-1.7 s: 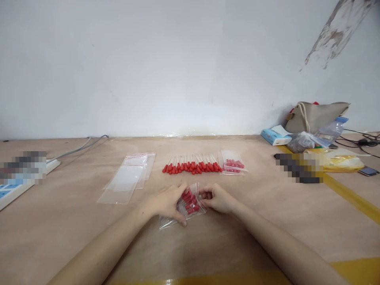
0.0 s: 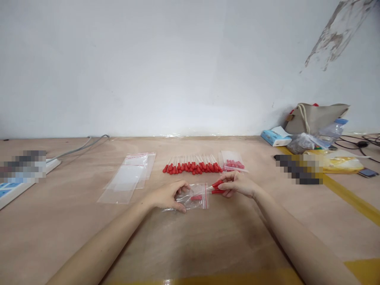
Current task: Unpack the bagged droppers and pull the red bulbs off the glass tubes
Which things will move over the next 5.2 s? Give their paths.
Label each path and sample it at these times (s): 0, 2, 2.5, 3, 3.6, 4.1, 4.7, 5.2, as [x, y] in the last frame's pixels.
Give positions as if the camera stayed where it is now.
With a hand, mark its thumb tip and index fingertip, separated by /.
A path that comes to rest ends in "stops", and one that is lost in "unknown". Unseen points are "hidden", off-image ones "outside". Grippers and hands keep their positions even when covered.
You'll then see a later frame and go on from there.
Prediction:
bunch of red-bulb droppers: [214, 187] [172, 160] [169, 162] [172, 161] [176, 160] hidden hidden hidden
red-bulb glass dropper: [215, 192] [220, 191] [220, 191] [220, 191] [220, 191] [219, 190] [234, 169] [189, 161]
left hand: [186, 212]/[191, 191] [181, 155]/[178, 157] [179, 160]/[173, 159] unknown
right hand: [218, 187]/[215, 185] [226, 188]/[221, 185] [226, 188]/[221, 186] [225, 188]/[220, 186] [225, 189]/[220, 186] [223, 191]/[221, 187] [242, 171]/[241, 171] [185, 162]/[188, 162]

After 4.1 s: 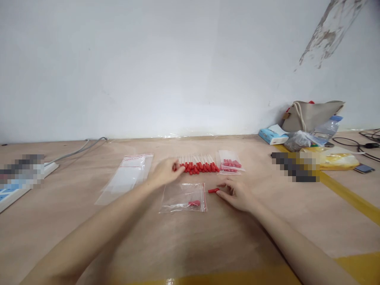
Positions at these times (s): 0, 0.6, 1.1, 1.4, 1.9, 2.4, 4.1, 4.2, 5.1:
clear zip bag: [183, 198] [187, 199] [188, 199] [188, 199] [188, 198] [188, 199] [120, 186] [120, 189] [116, 190]
clear zip bag: [230, 162] [230, 162] [230, 162] [230, 162] [230, 162] [230, 162] [232, 160] [232, 159] [185, 216]
red-bulb glass dropper: [216, 190] [231, 168] [186, 161] [188, 165] hidden hidden hidden hidden hidden
red-bulb glass dropper: [191, 204] [191, 204] [191, 204] [191, 204] [193, 204] [215, 186] hidden hidden hidden
left hand: [182, 169]/[178, 170] [192, 214]/[197, 190] [192, 208]/[197, 191] unknown
right hand: [220, 191]/[218, 187] [238, 171]/[238, 170] [182, 162]/[186, 163] [185, 166]/[189, 167] [201, 203]/[200, 200] [221, 183]/[222, 182] [235, 159]/[239, 162] [238, 156]/[240, 158] [196, 201]/[192, 199]

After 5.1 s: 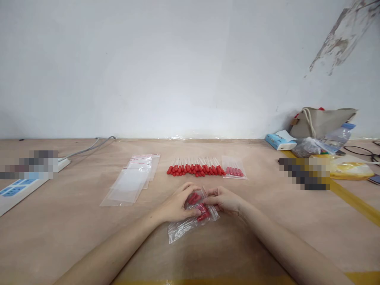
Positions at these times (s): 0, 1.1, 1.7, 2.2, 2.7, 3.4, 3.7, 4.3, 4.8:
clear zip bag: [191, 217] [187, 224] [186, 226] [186, 228] [190, 217] [193, 203] [193, 202] [192, 201] [190, 196]
bunch of red-bulb droppers: hidden hidden hidden hidden hidden [198, 198] [200, 199] [207, 196] [228, 171]
left hand: [202, 214]/[205, 191] [201, 202]/[205, 205] [200, 201]/[202, 203] [200, 203]/[201, 208] [199, 212]/[202, 192] [199, 211]/[203, 189] [200, 211]/[203, 191] [197, 210]/[200, 192] [193, 204]/[198, 187]
right hand: [203, 202]/[198, 200] [205, 205]/[201, 196] [200, 205]/[202, 206] [202, 202]/[201, 205] [202, 197]/[197, 194] [204, 208]/[201, 199] [203, 209]/[207, 199] [208, 202]/[207, 195] [240, 167]/[235, 163]

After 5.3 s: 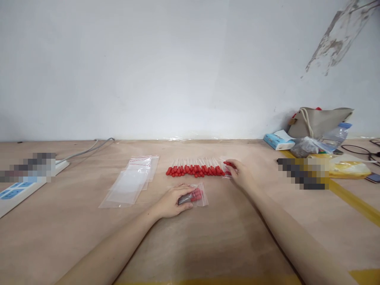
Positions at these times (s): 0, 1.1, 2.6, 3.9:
red-bulb glass dropper: [195, 198] [195, 201] [230, 160] hidden
right hand: [228, 166]/[224, 163] [201, 201]/[205, 198] [234, 164]/[231, 159] [201, 196]/[203, 196]

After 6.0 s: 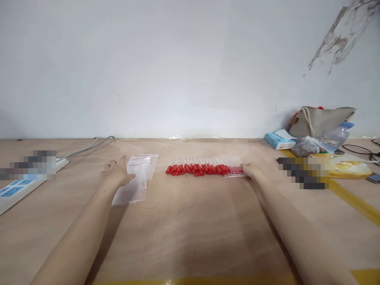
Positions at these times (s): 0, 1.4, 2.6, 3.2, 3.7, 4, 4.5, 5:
clear zip bag of droppers: [235, 167] [187, 208] [182, 210] [182, 211] [179, 216] [178, 217] [178, 219] [180, 220]
left hand: [135, 173]/[124, 157] [197, 208]/[196, 183] [195, 198]/[206, 195] [196, 197]/[200, 198] [196, 199]/[197, 202] [196, 199]/[198, 201] [195, 201]/[197, 203] [193, 197]/[194, 200]
right hand: [240, 163]/[242, 169] [197, 186]/[197, 185] [198, 199]/[196, 183] [195, 201]/[196, 186] [197, 205]/[196, 187] [197, 204]/[197, 187] [194, 208]/[195, 190] [196, 206]/[194, 192]

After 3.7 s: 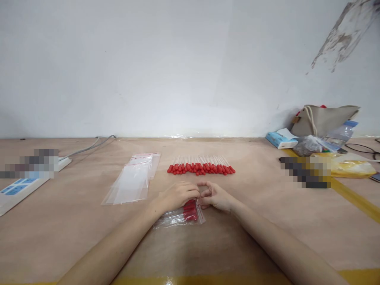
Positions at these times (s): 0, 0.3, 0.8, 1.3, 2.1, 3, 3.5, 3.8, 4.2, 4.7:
clear zip bag of droppers: [181, 215] [181, 216] [180, 217] [182, 219] [212, 222] [212, 229] [209, 229] [209, 231] stops
left hand: [198, 198]/[199, 200] [198, 198]/[200, 199] [197, 199]/[199, 202] [195, 196]/[196, 199] [200, 199]/[196, 204] [199, 206]/[197, 204] [199, 192]/[193, 203] [200, 198]/[194, 205] stops
right hand: [199, 203]/[198, 186] [199, 202]/[198, 185] [196, 207]/[196, 189] [198, 204]/[196, 191] [202, 189]/[200, 180] [202, 194]/[199, 197] [200, 193]/[202, 198] [199, 196]/[198, 199] [199, 196]/[198, 200] [198, 198]/[200, 204]

